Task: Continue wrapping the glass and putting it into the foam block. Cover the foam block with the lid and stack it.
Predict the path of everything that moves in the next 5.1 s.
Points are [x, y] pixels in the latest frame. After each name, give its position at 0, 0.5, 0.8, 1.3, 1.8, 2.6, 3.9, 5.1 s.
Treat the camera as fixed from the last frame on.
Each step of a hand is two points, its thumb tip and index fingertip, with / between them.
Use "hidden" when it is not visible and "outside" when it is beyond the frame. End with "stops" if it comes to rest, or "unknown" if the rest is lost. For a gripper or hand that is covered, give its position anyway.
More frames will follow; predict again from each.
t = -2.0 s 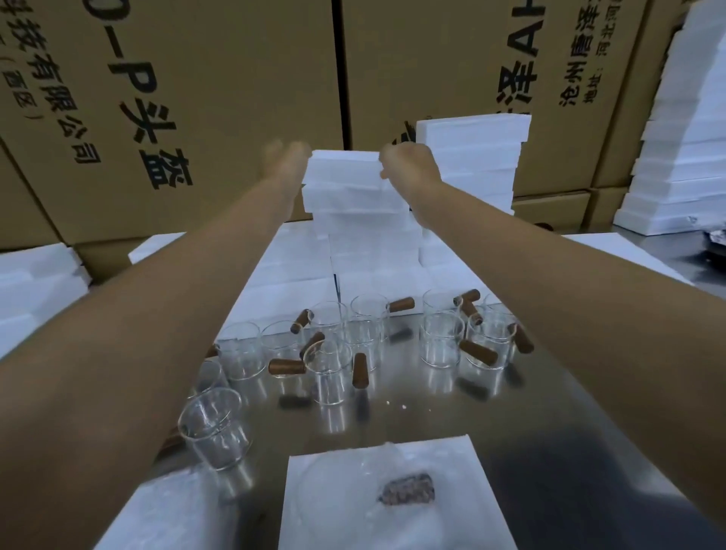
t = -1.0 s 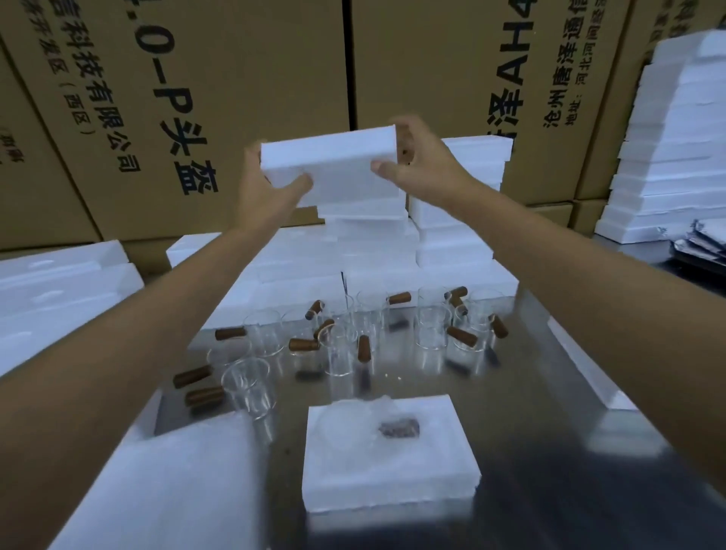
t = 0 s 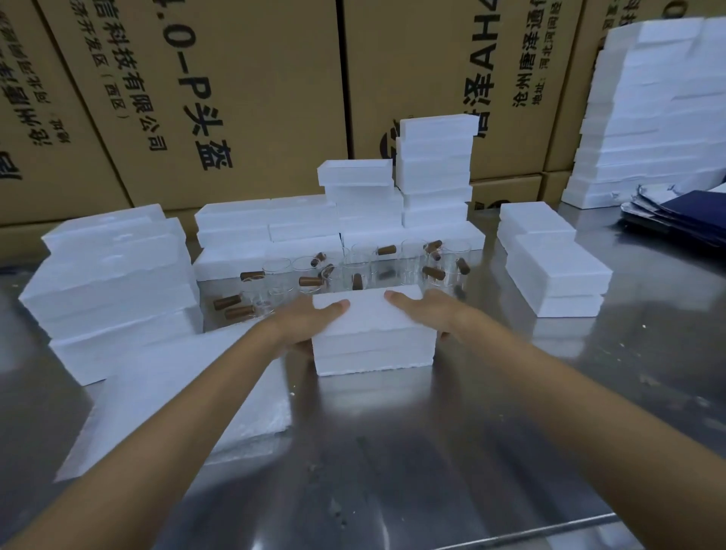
white foam lid: [370, 318] [369, 315] [378, 321] [471, 327] [521, 285] [527, 279] stops
white foam block with cavity: [374, 357] [372, 354] [380, 362] [439, 363] [518, 319] [527, 315] stops
white foam block with cavity: [356, 172] [356, 172] [356, 172] [356, 172] [356, 172] [356, 172] [352, 343] [343, 372]
glass cup with wooden handle: [358, 270] [358, 270] [358, 270] [358, 270] [358, 270] [358, 270] [358, 270] [380, 245]
bubble wrap bag: [170, 391] [170, 391] [170, 391] [170, 391] [170, 391] [170, 391] [170, 391] [216, 388]
left hand: [349, 301]/[337, 315] [348, 296]/[340, 318] [356, 304]/[349, 323] [433, 300]/[435, 319] [427, 319]/[431, 324] [339, 206]/[333, 188] [322, 360]/[324, 345] [242, 318]/[248, 328]
right hand: [387, 288]/[416, 298] [392, 285]/[420, 285] [401, 294]/[430, 291] [443, 363]/[452, 309] [489, 307]/[514, 268] [407, 213]/[416, 177] [411, 314]/[418, 325] [399, 268]/[384, 271]

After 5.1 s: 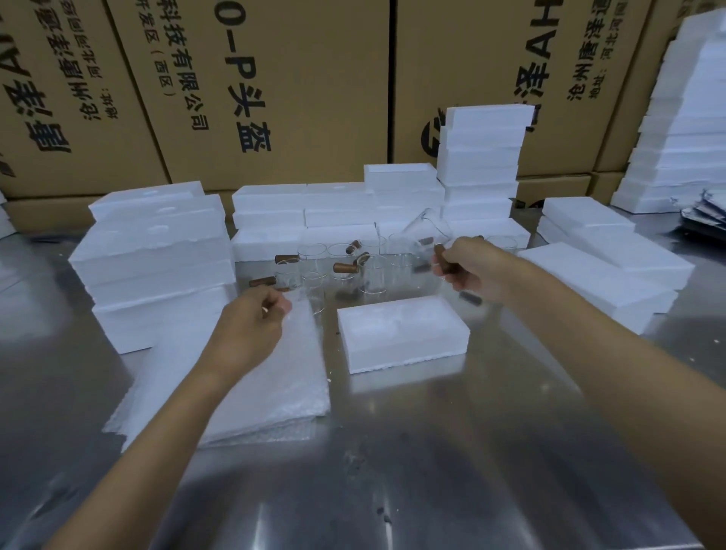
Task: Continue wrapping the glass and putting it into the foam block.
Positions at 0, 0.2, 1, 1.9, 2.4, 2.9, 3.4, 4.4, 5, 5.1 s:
glass cup with wooden handle: [424, 235] [390, 246] [399, 334] [406, 299] [401, 303] [365, 279] [399, 327] [399, 374] stops
bubble wrap bag: [250, 369] [278, 361] [349, 316] [429, 321] [431, 319] [399, 281] [426, 306] [399, 346] [399, 361] [399, 361]
left hand: [283, 298]/[289, 309] [323, 278]/[333, 293] [436, 293]/[449, 305] [404, 264]/[421, 269] [399, 265]/[394, 260] [352, 266]/[347, 258] [393, 336]/[374, 307] [396, 356]/[397, 357] [390, 362]/[399, 378] [389, 367]/[398, 365]
right hand: [448, 258]/[432, 260] [426, 265]/[413, 282] [429, 345]/[410, 349] [414, 318]/[385, 306] [424, 319]/[409, 325] [489, 299]/[472, 280] [457, 297]/[447, 304] [421, 361]/[407, 350] [417, 385]/[406, 386] [414, 383]/[401, 393]

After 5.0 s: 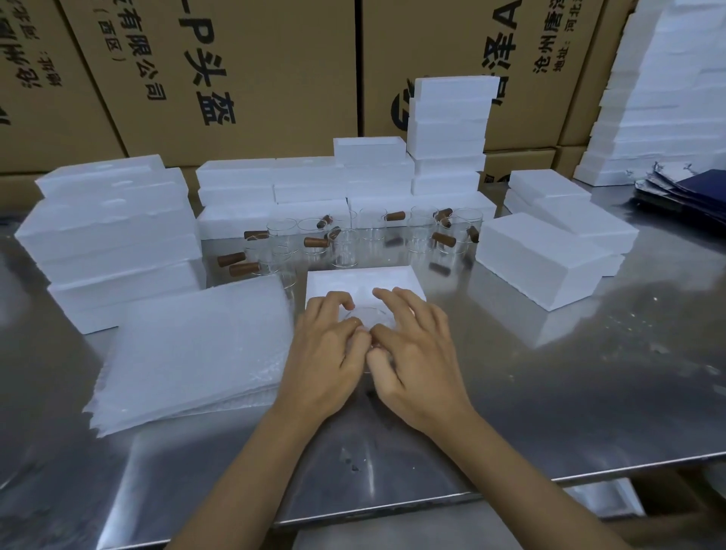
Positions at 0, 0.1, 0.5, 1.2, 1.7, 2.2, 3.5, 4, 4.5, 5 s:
white foam block with cavity: [365, 285] [365, 285] [365, 285] [375, 300] [371, 300] [380, 312] [374, 320] [374, 320] [374, 320] [375, 331]
white foam lid: [370, 150] [370, 150] [370, 150] [370, 150] [370, 150] [370, 150] [378, 144] [399, 152] [369, 275] [374, 288]
glass cup with wooden handle: [365, 335] [365, 335] [364, 327] [345, 281] [346, 279] [357, 292] [351, 289] [351, 289] hidden hidden
bubble wrap bag: [365, 325] [365, 326] [372, 323] [353, 280] [353, 278] [365, 291] [359, 288] [359, 288] hidden hidden
left hand: [356, 327]/[366, 342] [355, 331]/[364, 329] [383, 336]/[358, 332] [351, 287]/[346, 256] [350, 285]/[341, 253] [369, 306]/[354, 264] [355, 156]/[347, 143] [380, 119]/[364, 141] [378, 233]/[352, 255] [381, 251]/[332, 266]
right hand: [382, 346]/[373, 349] [378, 345]/[369, 356] [449, 300]/[437, 277] [405, 313]/[407, 285] [409, 315]/[411, 281] [420, 316]/[426, 289] [442, 243]/[433, 260] [443, 243]/[430, 255] [462, 264]/[446, 267] [432, 270]/[423, 266]

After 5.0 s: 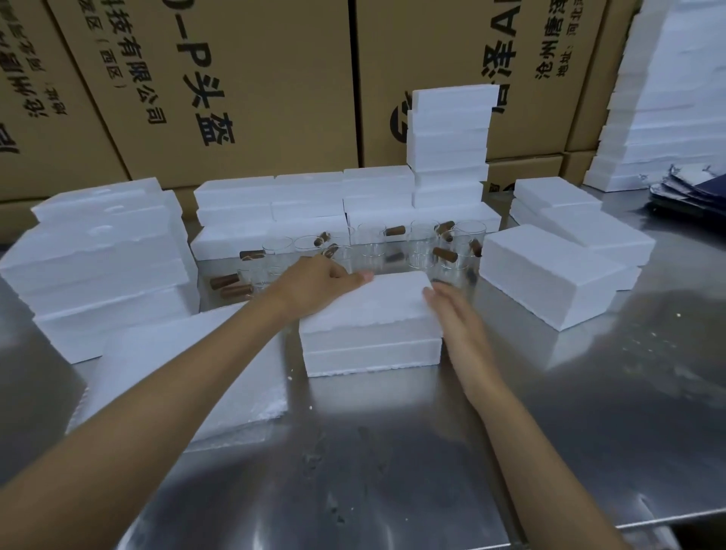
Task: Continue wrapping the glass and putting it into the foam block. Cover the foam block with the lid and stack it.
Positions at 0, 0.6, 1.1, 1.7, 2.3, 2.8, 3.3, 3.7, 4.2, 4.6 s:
white foam block with cavity: [372, 355] [389, 368] [501, 345] [546, 315] [531, 316] stops
white foam lid: [369, 310] [395, 316] [495, 291] [540, 271] stops
white foam lid: [455, 98] [455, 98] [455, 98] [455, 98] [455, 98] [454, 95] [436, 92] [387, 251] [373, 295] [383, 298]
white foam block with cavity: [451, 120] [451, 120] [451, 120] [451, 120] [451, 120] [452, 118] [433, 129] [385, 302] [383, 342] [378, 349]
left hand: [374, 271]/[323, 288] [374, 279]/[352, 315] [465, 277]/[454, 307] [516, 242]/[487, 277] [408, 170]/[394, 160] [422, 122]/[430, 107] [392, 135]/[394, 103] [342, 280]/[334, 264] [324, 301]/[325, 301] [338, 290]/[322, 315]
right hand: [427, 291]/[419, 287] [457, 300]/[474, 284] [468, 329]/[487, 299] [480, 325]/[485, 302] [478, 173]/[488, 156] [483, 123]/[490, 96] [478, 135]/[477, 105] [440, 297]/[441, 265] [440, 317]/[438, 281] [442, 350]/[448, 296]

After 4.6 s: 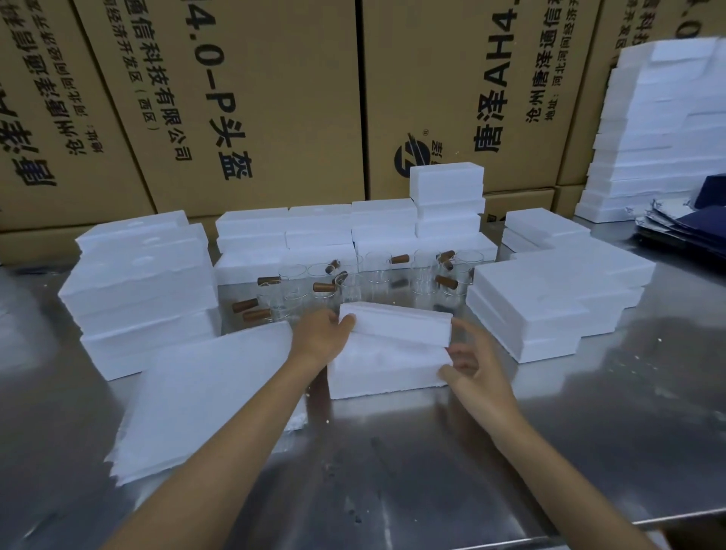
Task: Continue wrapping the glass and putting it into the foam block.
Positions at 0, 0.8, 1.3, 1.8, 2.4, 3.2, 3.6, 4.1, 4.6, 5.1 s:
white foam block with cavity: [389, 369] [387, 378] [349, 401] stops
glass cup with wooden handle: [288, 308] [291, 314] [335, 271] [357, 305] [404, 319] [350, 339] [355, 333] [349, 326] [352, 324] [318, 323]
bubble wrap bag: [204, 391] [204, 391] [204, 391] [204, 391] [221, 392] [284, 355] [332, 319] [373, 332] [395, 347] [365, 290]
left hand: [350, 315]/[336, 338] [298, 313]/[282, 313] [345, 271]/[339, 277] [367, 317]/[372, 318] [263, 343]/[262, 355] [315, 305]/[328, 319] [345, 318]/[353, 320] [325, 308]/[322, 285] [362, 331]/[347, 299] [322, 308]/[326, 292]
right hand: [444, 370]/[449, 322] [445, 369]/[452, 341] [395, 338]/[397, 313] [343, 334]/[368, 305] [392, 349]/[401, 325] [360, 366]/[369, 342] [360, 334]/[372, 333] [361, 341]/[349, 333] [382, 355]/[366, 361] [369, 379]/[378, 339]

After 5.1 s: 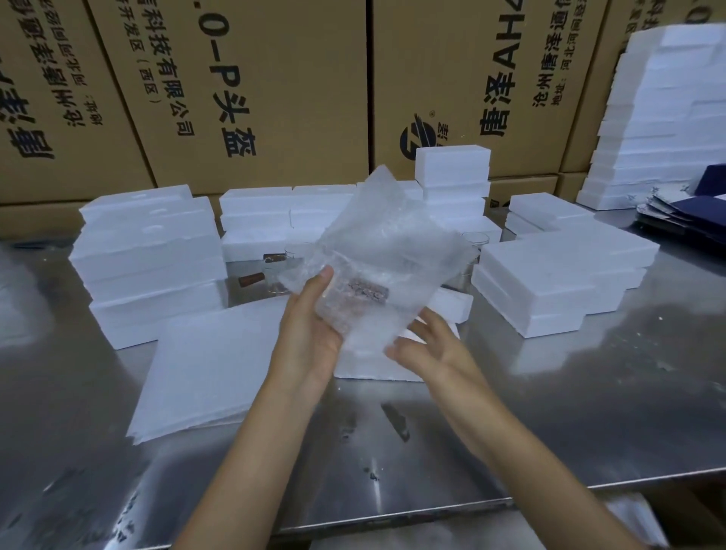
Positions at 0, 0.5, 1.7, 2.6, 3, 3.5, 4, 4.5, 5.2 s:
white foam lid: [451, 304] [451, 304] [451, 304] [451, 304] [451, 304] [451, 304] [386, 244] [372, 264] [404, 277]
white foam block with cavity: [380, 357] [380, 357] [380, 357] [391, 317] [405, 330] [407, 338] [407, 338] [398, 349] [399, 354]
glass cup with wooden handle: [335, 289] [376, 348] [376, 351] [389, 357] [368, 272] [377, 317] [374, 311] hidden hidden
bubble wrap bag: [380, 259] [406, 317] [379, 340] [392, 353] [378, 269] [385, 316] [383, 310] hidden hidden
left hand: [338, 275]/[339, 261] [406, 379]/[365, 330] [378, 342]/[377, 330] [407, 364]/[391, 356] [375, 279]/[362, 256] [383, 320]/[377, 308] [352, 266]/[343, 257] [355, 290]/[345, 263] [368, 298]/[363, 271]
right hand: [385, 343]/[392, 307] [416, 327]/[419, 336] [396, 363]/[392, 363] [432, 349]/[420, 314] [436, 325]/[445, 320] [456, 314]/[478, 315] [459, 271]/[456, 294] [448, 301]/[442, 299] [439, 311]/[471, 288]

